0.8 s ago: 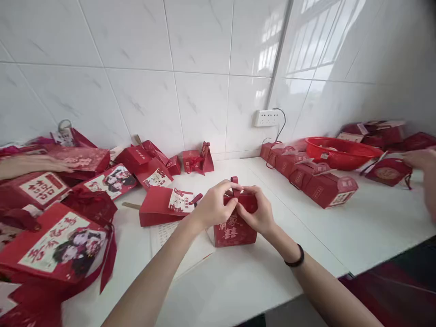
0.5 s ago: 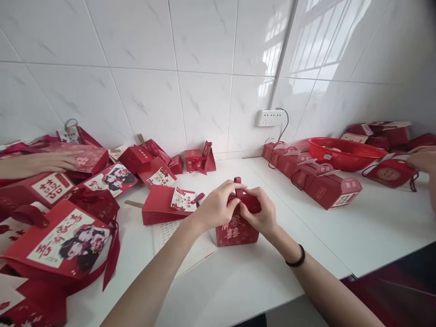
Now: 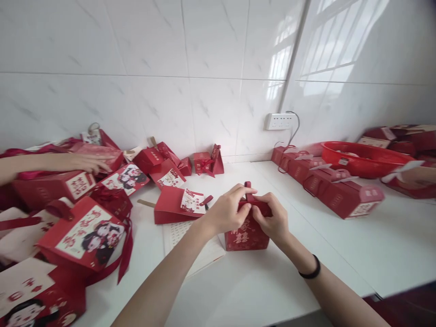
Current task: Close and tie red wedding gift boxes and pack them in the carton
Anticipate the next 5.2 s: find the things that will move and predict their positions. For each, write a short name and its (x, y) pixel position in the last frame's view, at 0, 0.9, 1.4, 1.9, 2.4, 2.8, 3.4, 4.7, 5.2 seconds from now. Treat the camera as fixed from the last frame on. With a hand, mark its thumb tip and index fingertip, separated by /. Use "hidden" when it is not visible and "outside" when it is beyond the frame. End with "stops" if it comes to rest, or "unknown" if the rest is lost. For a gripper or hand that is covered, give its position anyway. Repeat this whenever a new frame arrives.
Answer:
small red gift box with ribbon bow: (148, 161) (148, 161) (146, 161) (153, 156) (162, 146) (122, 174) (189, 187) (236, 190) (238, 186)
left hand: (246, 204)/(259, 193) (246, 210)/(264, 194) (169, 173)/(166, 159) (152, 166)/(143, 147) (160, 164)/(144, 123) (134, 200)/(105, 142) (195, 206)/(189, 191) (234, 203)/(235, 193) (232, 195)/(240, 187)
right hand: (256, 204)/(254, 201) (254, 205)/(256, 210) (253, 207)/(255, 212) (251, 207)/(252, 213) (250, 205)/(251, 212) (252, 207)/(252, 212) (252, 205)/(252, 209) (240, 182)/(236, 180) unknown

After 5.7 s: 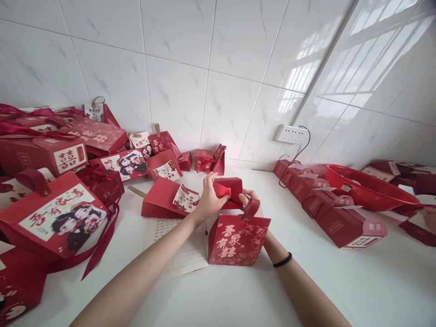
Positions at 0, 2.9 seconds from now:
small red gift box with ribbon bow: (228, 193) (242, 193)
left hand: (227, 194)/(219, 174) (234, 190)/(226, 165)
right hand: (240, 193)/(239, 192) (238, 201)/(250, 184)

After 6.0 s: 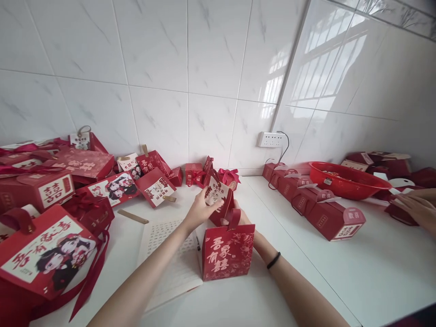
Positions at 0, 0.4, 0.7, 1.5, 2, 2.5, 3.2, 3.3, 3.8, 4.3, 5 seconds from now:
red floral gift box with strap handle: (228, 252) (226, 249) (226, 246) (225, 226) stops
red tapered gift box with white label: (219, 199) (238, 198) (235, 186) stops
left hand: (223, 201)/(209, 187) (239, 216)/(241, 216) (228, 214)/(223, 216) (226, 200)/(223, 198) (223, 207)/(230, 202) stops
right hand: (222, 216)/(224, 202) (242, 208)/(245, 196) (238, 200)/(248, 189) (233, 204)/(229, 205) stops

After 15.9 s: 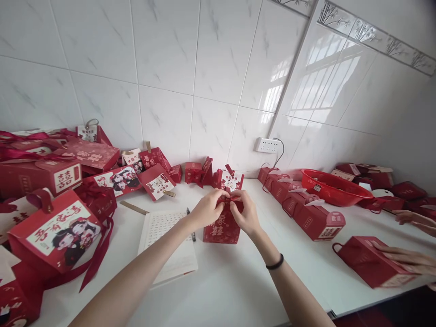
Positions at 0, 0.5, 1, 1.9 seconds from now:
red floral gift box with strap handle: (222, 223) (227, 226) (227, 227) (198, 214)
left hand: (222, 203)/(231, 200) (225, 204)/(232, 201) (227, 206)/(233, 203) (176, 201)/(180, 207)
right hand: (234, 202)/(230, 196) (235, 206)/(233, 200) (235, 206)/(235, 205) (242, 208)/(237, 209)

